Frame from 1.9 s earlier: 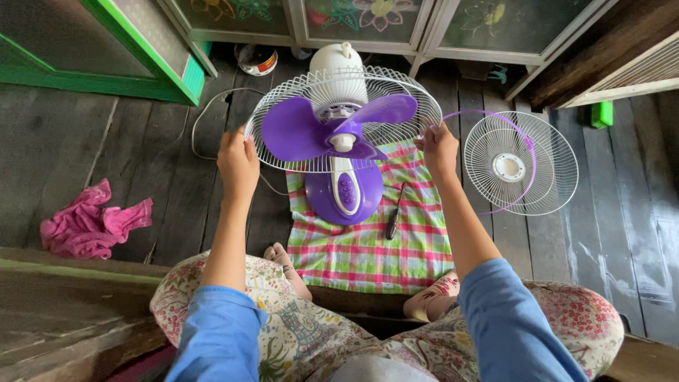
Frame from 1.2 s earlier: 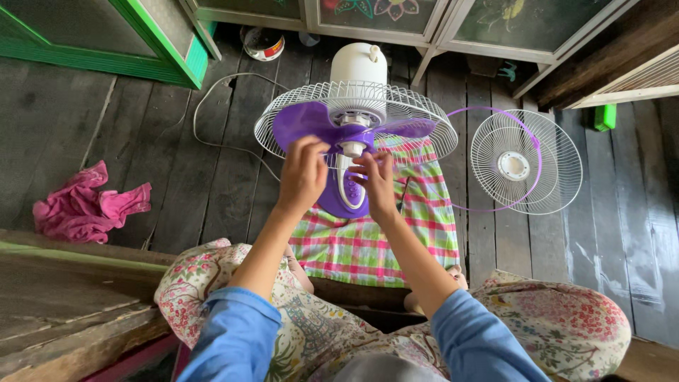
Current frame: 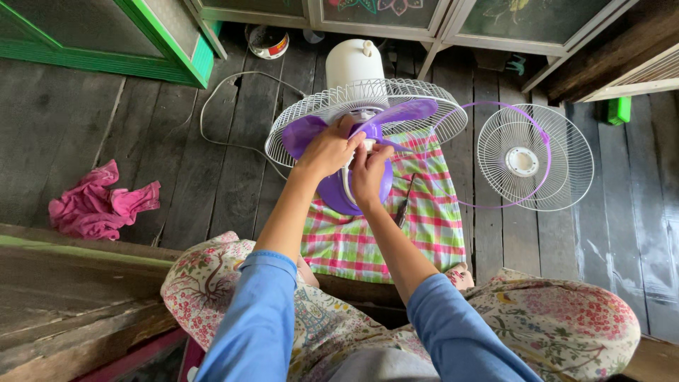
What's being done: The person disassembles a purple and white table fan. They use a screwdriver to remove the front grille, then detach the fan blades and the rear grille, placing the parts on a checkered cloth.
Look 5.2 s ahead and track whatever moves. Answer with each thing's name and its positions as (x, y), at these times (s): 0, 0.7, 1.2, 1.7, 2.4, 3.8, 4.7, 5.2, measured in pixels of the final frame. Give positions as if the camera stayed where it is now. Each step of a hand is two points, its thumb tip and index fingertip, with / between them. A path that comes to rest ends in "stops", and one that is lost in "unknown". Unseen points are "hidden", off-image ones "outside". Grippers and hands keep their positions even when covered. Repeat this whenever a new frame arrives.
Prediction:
right hand: (360, 144)/(373, 148) (371, 142)/(360, 147) (364, 143)/(372, 147) (368, 143)/(372, 149) (376, 142)/(361, 148) (354, 149)/(372, 148) (353, 155)/(368, 143) (366, 158)/(375, 146)

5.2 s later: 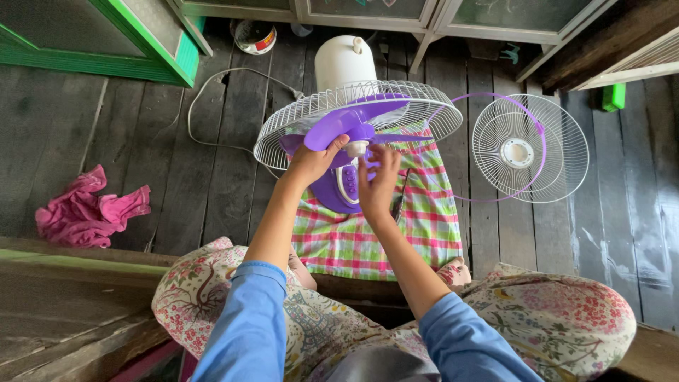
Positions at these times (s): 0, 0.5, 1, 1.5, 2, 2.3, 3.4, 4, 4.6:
right hand: (362, 160)/(370, 148) (362, 155)/(365, 150) (355, 156)/(362, 144) (367, 170)/(372, 150) (362, 170)/(364, 153) (353, 160)/(374, 145) (374, 152)/(372, 150) (369, 151)/(374, 150) (373, 148)/(372, 150)

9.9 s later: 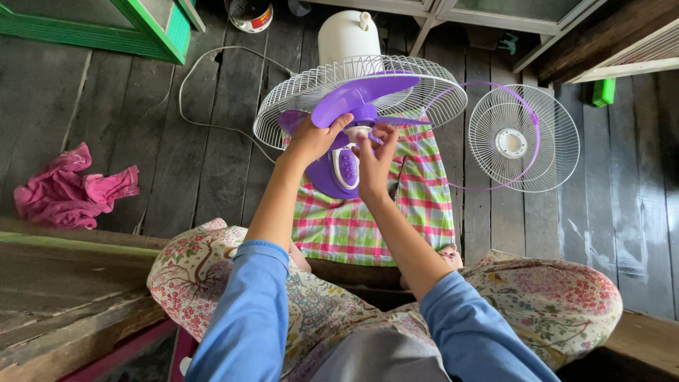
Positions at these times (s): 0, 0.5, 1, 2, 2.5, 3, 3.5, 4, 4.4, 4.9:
white blade cap nut: (360, 133) (358, 133) (359, 134) (358, 135) (359, 135) (358, 136) (365, 143) (434, 167) (473, 194) (473, 209)
left hand: (351, 115)/(342, 108) (350, 114)/(342, 109) (351, 116)/(343, 106) (351, 115)/(343, 107) (350, 115)/(343, 108) (352, 116)/(344, 110) (350, 116)/(342, 112) (335, 112)/(333, 112) (350, 154)/(341, 146) (375, 174)/(375, 170)
right hand: (363, 135)/(376, 127) (372, 135)/(364, 135) (353, 134)/(370, 126) (373, 133)/(370, 133) (358, 132)/(368, 129) (371, 131)/(360, 133) (374, 140)/(370, 141) (434, 167)/(436, 169) (471, 193)/(475, 199) (463, 210)/(475, 213)

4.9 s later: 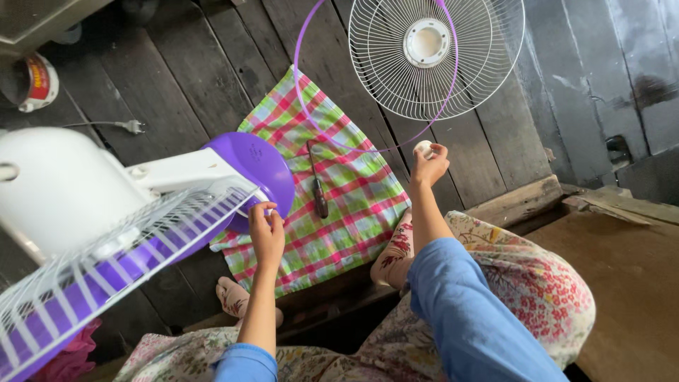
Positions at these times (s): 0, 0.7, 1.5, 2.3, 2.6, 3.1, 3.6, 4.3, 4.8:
purple fan blade: (117, 271) (117, 271) (117, 271) (123, 281) (132, 272) (124, 283) (127, 285) (131, 302) (201, 300)
white blade cap nut: (424, 150) (428, 146) (417, 165) stops
left hand: (275, 211)/(273, 206) (256, 213)/(254, 207) (140, 297)/(114, 302) (165, 268)/(118, 258) (165, 263)/(141, 252) (158, 279)/(121, 265) (160, 279)/(130, 265) (160, 299)/(126, 286) (198, 309)/(163, 320)
right hand: (417, 152)/(432, 147) (417, 154)/(434, 147) (229, 257)/(227, 243) (162, 283)/(135, 270) (167, 269)/(144, 257) (161, 267)/(132, 258) (159, 274)/(137, 260) (167, 285)/(150, 273) (248, 265)/(232, 250)

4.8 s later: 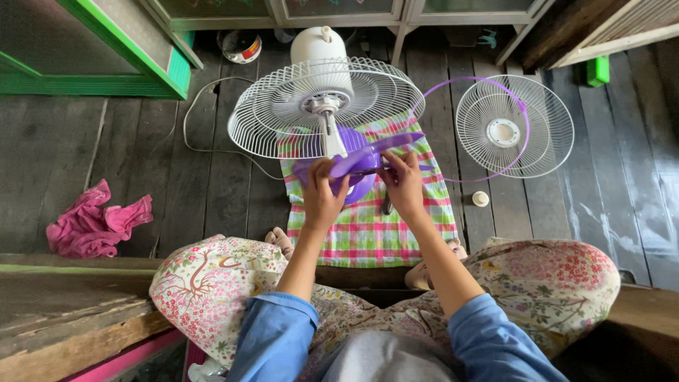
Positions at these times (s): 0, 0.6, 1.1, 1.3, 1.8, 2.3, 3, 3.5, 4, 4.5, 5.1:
purple and white table fan: (327, 108) (327, 108) (327, 108) (327, 108) (327, 108) (327, 108) (327, 108) (327, 108) (309, 119) (319, 117) (319, 114)
purple fan blade: (359, 162) (432, 171) (432, 167) (427, 161) (412, 148) (411, 138) (417, 131) stops
left hand: (344, 174)/(330, 161) (372, 187)/(365, 179) (382, 177)/(374, 172) (381, 173)/(381, 171) (372, 163)/(371, 160) (375, 160)/(372, 157) (330, 177)/(330, 172) (297, 156)/(298, 145) (234, 123)/(222, 105) (231, 129)/(234, 109) (232, 133)/(234, 112)
right hand: (379, 171)/(381, 151) (443, 179)/(451, 167) (443, 169)/(443, 164) (441, 167)/(441, 160) (452, 174)/(451, 172) (446, 172)/(445, 164) (415, 169)/(412, 166) (355, 148)/(351, 152) (321, 115)/(331, 119) (313, 116)/(333, 118) (316, 111)/(334, 116)

